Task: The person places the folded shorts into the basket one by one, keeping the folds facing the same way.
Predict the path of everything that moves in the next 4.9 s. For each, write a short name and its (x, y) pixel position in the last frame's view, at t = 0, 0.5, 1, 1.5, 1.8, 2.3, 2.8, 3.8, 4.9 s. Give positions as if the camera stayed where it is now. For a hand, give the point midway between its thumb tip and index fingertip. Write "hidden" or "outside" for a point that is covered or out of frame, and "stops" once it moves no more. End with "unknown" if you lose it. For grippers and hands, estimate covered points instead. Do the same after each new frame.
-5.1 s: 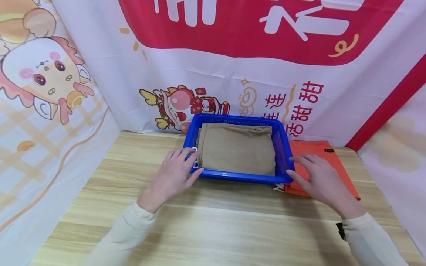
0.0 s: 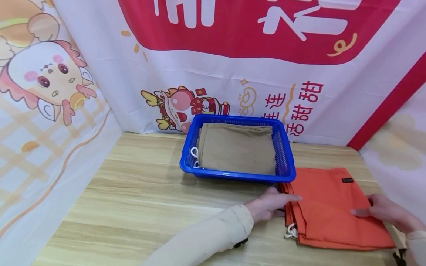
folded orange shorts: (333, 207) (334, 211) (336, 213) (340, 212) (338, 206) (323, 186) (302, 174) (269, 153) (249, 132)
left hand: (291, 195) (297, 198) (305, 200) (315, 197) (312, 192) (290, 174) (264, 165) (230, 146) (216, 125)
right hand: (346, 206) (347, 205) (348, 208) (348, 204) (347, 198) (341, 187) (326, 174) (299, 144) (275, 128)

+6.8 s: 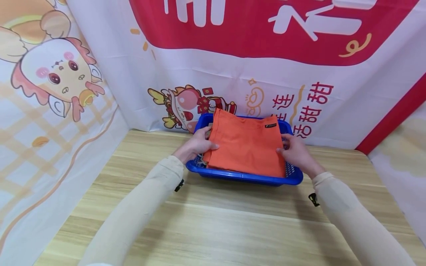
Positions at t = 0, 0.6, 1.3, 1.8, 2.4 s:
left hand: (212, 136) (218, 136) (225, 145) (223, 147) unknown
right hand: (274, 142) (269, 144) (253, 152) (252, 156) unknown

